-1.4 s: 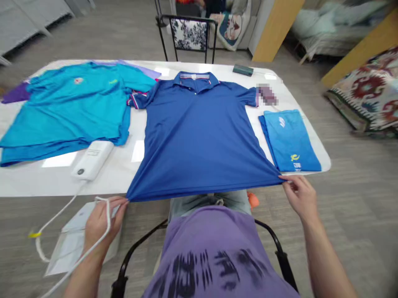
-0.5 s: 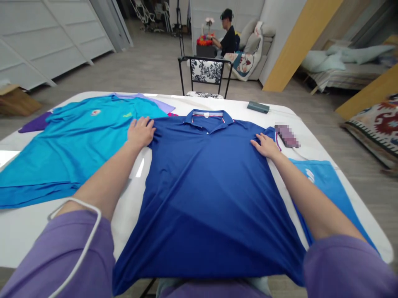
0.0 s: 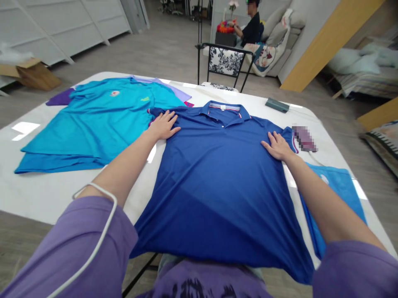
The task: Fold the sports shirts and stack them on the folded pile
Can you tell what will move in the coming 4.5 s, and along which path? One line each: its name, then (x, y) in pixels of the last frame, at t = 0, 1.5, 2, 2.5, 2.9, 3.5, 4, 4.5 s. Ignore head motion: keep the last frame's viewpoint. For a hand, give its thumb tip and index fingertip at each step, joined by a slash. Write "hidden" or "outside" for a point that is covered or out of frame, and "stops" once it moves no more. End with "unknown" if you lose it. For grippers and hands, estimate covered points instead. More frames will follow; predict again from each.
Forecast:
navy blue polo shirt: (218, 174) (191, 182) (189, 179) (230, 186) (237, 176) (225, 165) (225, 167) (234, 178)
left hand: (182, 128)/(179, 117) (131, 248)/(131, 245) (135, 249)/(137, 249) (235, 291)/(238, 266) (219, 222)/(220, 196) (218, 225)/(217, 192) (222, 228)/(221, 195) (222, 172)/(219, 156)
right hand: (262, 142)/(270, 133) (143, 123)/(151, 115) (154, 93)/(160, 99) (230, 123)/(236, 119) (237, 121)/(235, 114) (199, 106)/(202, 106) (206, 100)/(211, 100) (259, 156)/(261, 145)

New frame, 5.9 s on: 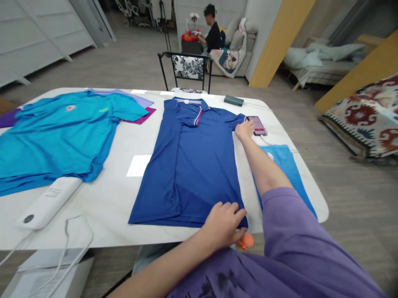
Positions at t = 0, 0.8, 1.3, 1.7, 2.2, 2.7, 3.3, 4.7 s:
navy blue polo shirt: (196, 161) (180, 157) (157, 154) (147, 148) (164, 143) (170, 139) (161, 142) (157, 208)
left hand: (247, 232)/(244, 217) (217, 216)/(222, 217) (158, 215)/(168, 210) (156, 202)/(162, 193) (170, 199)/(174, 176) (173, 204)/(176, 178) (173, 209)/(174, 178) (121, 280)/(143, 268)
right hand: (239, 124)/(245, 122) (234, 110)/(234, 110) (177, 101)/(180, 100) (184, 102)/(185, 99) (205, 105)/(205, 103) (203, 99)/(203, 101) (173, 99)/(175, 99) (217, 263)/(198, 263)

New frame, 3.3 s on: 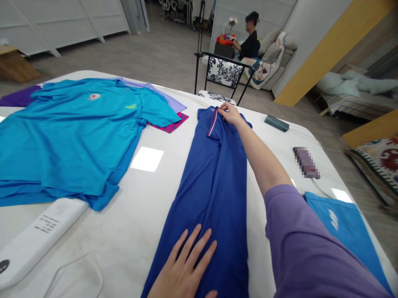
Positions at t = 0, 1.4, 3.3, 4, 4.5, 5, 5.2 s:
navy blue polo shirt: (211, 182) outside (230, 200) hidden outside (324, 223) (324, 223)
left hand: (208, 286)/(220, 243) outside (235, 170)/(224, 157) outside (300, 219)/(285, 190) (94, 201)/(92, 187) (85, 197)/(88, 189)
right hand: (217, 112)/(217, 111) outside (292, 188)/(287, 175) unknown

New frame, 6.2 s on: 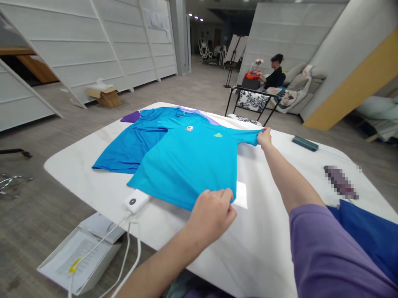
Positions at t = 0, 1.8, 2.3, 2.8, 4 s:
turquoise T-shirt with white print: (193, 161) (231, 196) (224, 208) (307, 234) (312, 209)
left hand: (226, 205)/(229, 202) (183, 240)/(183, 234) (196, 243)/(202, 236) outside/(301, 294) (264, 277)/(266, 240)

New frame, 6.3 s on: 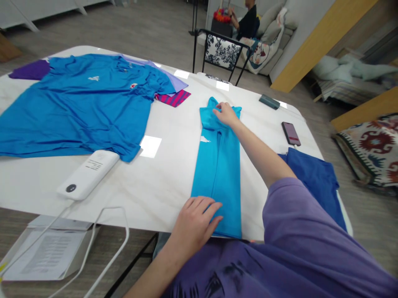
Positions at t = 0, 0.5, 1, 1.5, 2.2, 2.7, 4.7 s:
turquoise T-shirt with white print: (218, 166) (223, 161) (223, 161) (230, 174) (239, 217) (255, 192) outside
left hand: (221, 217)/(223, 206) (228, 219)/(232, 194) (230, 221)/(233, 193) (230, 235)/(228, 202) (200, 288)/(218, 286) (238, 151)/(232, 144) (372, 171)/(363, 155)
right hand: (211, 109)/(215, 105) (232, 114)/(236, 109) (231, 113)/(237, 107) (229, 137)/(231, 126) (256, 293)/(248, 290) (276, 151)/(265, 143) unknown

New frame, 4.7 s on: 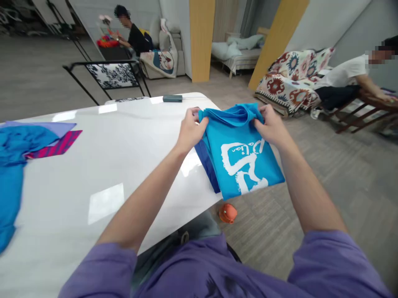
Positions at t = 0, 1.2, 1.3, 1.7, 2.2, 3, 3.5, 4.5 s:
blue T-shirt with chest logos: (12, 170) (12, 170) outside outside outside (93, 196) (137, 189) (135, 182)
left hand: (206, 119)/(199, 111) outside outside outside outside (150, 217)/(157, 212) (107, 162)/(107, 156) (74, 141)/(68, 140)

